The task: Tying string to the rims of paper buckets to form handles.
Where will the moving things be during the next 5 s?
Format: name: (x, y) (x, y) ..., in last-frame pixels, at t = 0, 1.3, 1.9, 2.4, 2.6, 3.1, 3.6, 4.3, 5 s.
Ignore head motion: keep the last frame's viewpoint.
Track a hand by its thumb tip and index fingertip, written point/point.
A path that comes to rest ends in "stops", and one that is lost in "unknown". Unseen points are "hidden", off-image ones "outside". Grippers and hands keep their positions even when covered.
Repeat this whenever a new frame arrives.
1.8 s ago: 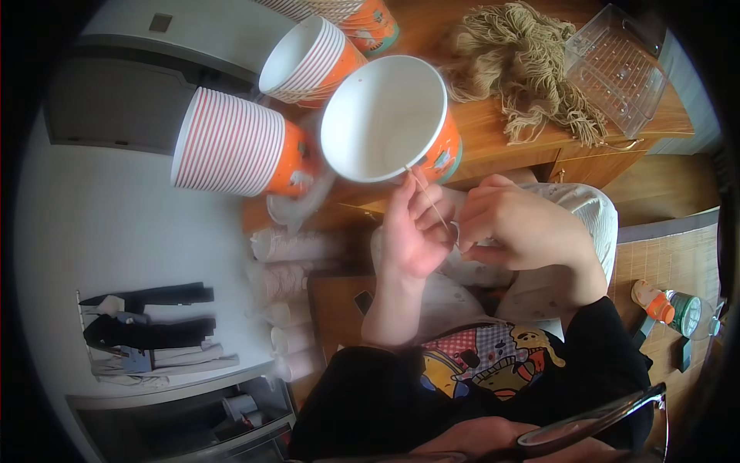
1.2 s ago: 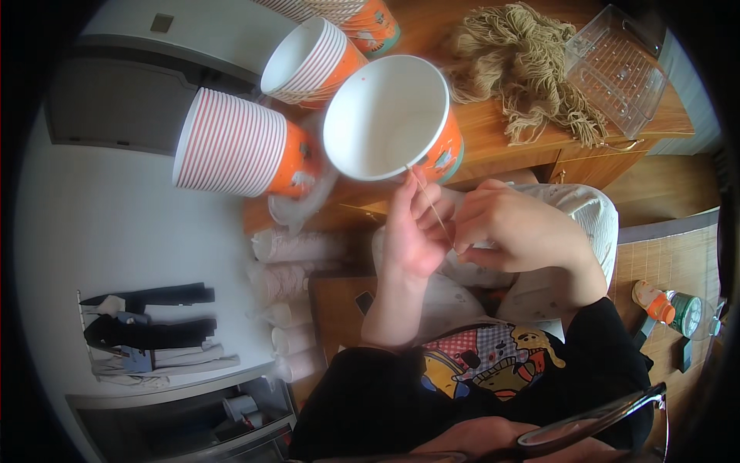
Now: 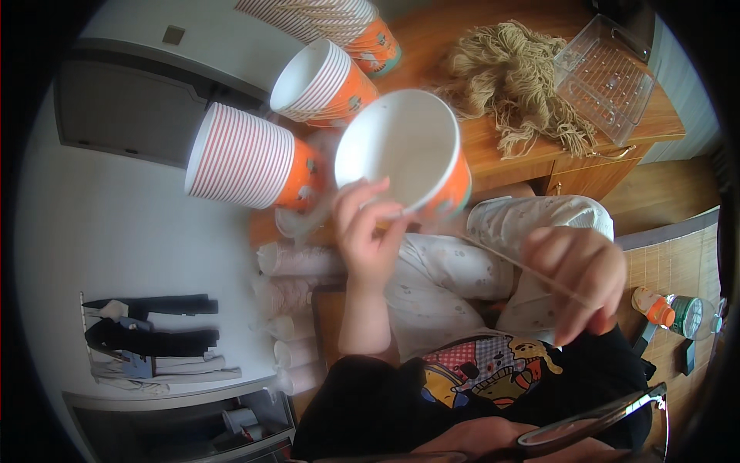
orange paper bucket with white interior: (402, 156) (407, 220) (420, 143) (414, 138) (414, 138) (422, 129) stops
piece of tan twine: (509, 259) (435, 226) (435, 172) (432, 180) (432, 184) (438, 178) (456, 191) (478, 145) (482, 148)
left hand: (407, 214)/(396, 210) (326, 236)/(314, 207) (437, 259)/(444, 245) (483, 262)/(490, 230) (448, 229)/(469, 206) (425, 191)/(452, 186) (364, 211)/(385, 223) (420, 229)/(432, 254) (456, 232)/(480, 226)
right hand: (605, 346)/(559, 339) (535, 252)/(526, 270) (463, 237)/(465, 233) (452, 239)/(457, 234) (449, 240)/(455, 235) (450, 232)/(448, 225) (455, 225)/(453, 231) (511, 171)/(528, 165) (463, 223)/(506, 191)

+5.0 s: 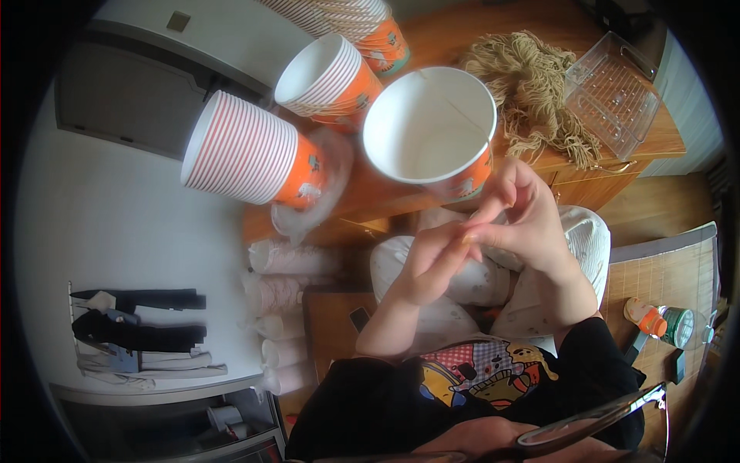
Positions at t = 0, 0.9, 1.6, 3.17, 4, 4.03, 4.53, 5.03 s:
piece of tan twine: (490, 156) (488, 144) (488, 140) (481, 142) (482, 142) (482, 143) stops
left hand: (461, 239)/(483, 233) (415, 196)/(434, 202) (426, 188)/(448, 194) (410, 170)/(413, 168) (417, 206)/(413, 199) (417, 204)/(413, 198) (427, 204)/(431, 198) (429, 203)/(433, 198)
right hand: (469, 230)/(512, 200) (465, 217)/(492, 211) (456, 216)/(466, 202) (452, 203)/(462, 193) (452, 211)/(455, 200) (451, 212)/(454, 201) (452, 222)/(452, 211) (450, 214)/(451, 203)

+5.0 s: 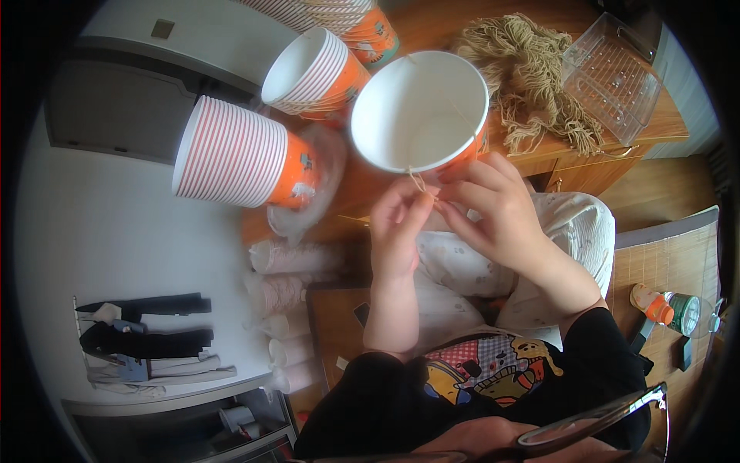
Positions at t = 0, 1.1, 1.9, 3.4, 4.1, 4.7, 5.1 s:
orange paper bucket with white interior: (420, 115) (420, 116) (424, 121) (424, 131) stops
piece of tan twine: (475, 137) (475, 136) (477, 146) (478, 157) stops
left hand: (425, 198)/(430, 193) (428, 202)/(424, 184) (412, 205)/(404, 197) (402, 215)/(395, 212) (405, 216)/(400, 207) stops
right hand: (448, 208)/(448, 197) (446, 206)/(442, 197) (436, 209)/(430, 198) (425, 222)/(417, 208) (427, 218)/(421, 206) stops

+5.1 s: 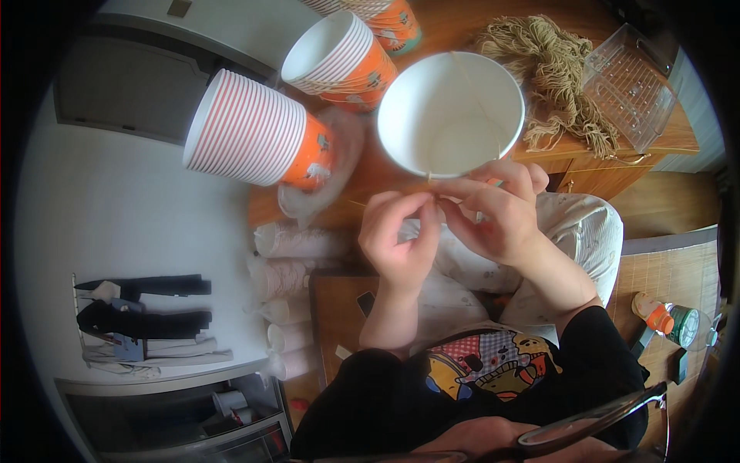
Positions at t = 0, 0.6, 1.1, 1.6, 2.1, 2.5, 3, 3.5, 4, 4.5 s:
orange paper bucket with white interior: (451, 116) (448, 114) (441, 109) stops
piece of tan twine: (499, 146) (504, 139) (503, 117) (504, 113) stops
left hand: (429, 202)/(423, 196) (431, 195)/(428, 187) (441, 184)/(440, 170) (444, 176)/(447, 165) (453, 172)/(452, 162) (454, 177)/(453, 168) (445, 180)/(453, 179) (434, 174)/(455, 176) (438, 162)/(460, 159) (451, 166)/(461, 160)
right hand: (448, 202)/(447, 186) (456, 190)/(488, 186) (468, 175)/(498, 167) (468, 174)/(495, 161) (469, 177)/(493, 164) (469, 179)/(495, 179) (475, 181)/(501, 183) (472, 191)/(500, 194) (478, 183)/(511, 181) (478, 180)/(506, 172)

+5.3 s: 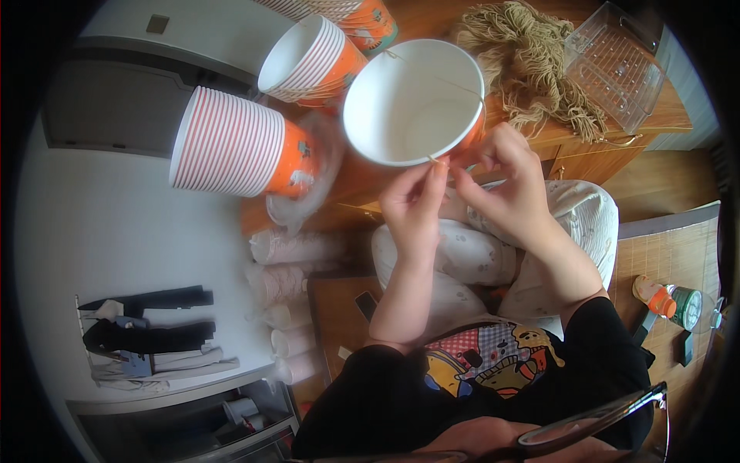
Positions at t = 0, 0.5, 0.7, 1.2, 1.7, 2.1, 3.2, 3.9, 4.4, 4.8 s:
orange paper bucket with white interior: (414, 104) (413, 102) (417, 102) (424, 100) stops
piece of tan twine: (481, 101) (480, 97) (483, 96) (490, 97) (490, 97) (494, 104) (493, 109) stops
left hand: (438, 166)/(439, 156) (446, 181)/(442, 164) (440, 177)/(439, 166) (438, 177)/(440, 163) (442, 179)/(438, 166) (429, 179)/(437, 171) (424, 170)/(434, 163) (424, 166)/(434, 157) (430, 169)/(436, 161) (427, 169)/(437, 165)

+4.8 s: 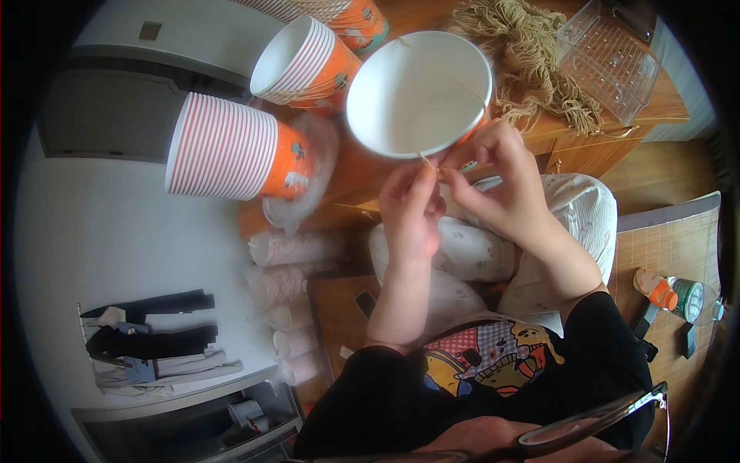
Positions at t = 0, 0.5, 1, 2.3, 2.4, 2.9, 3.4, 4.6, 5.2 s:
piece of tan twine: (484, 106) (486, 108) (484, 103) (484, 101) (484, 102) (484, 105) (483, 107) (475, 116) (451, 133)
left hand: (419, 167)/(430, 162) (417, 165)/(430, 160) (411, 162)/(428, 156) (406, 158)/(426, 151) (409, 159)/(424, 150) (420, 179)/(431, 170) (422, 175)/(436, 170) (416, 163)/(428, 158) (404, 161)/(407, 156)
right hand: (452, 176)/(477, 160) (451, 175)/(478, 158) (456, 169)/(483, 152) (457, 166)/(478, 153) (457, 172)/(478, 157) (456, 187)/(467, 170) (457, 191)/(468, 182) (461, 203)/(462, 199) (448, 213)/(446, 211)

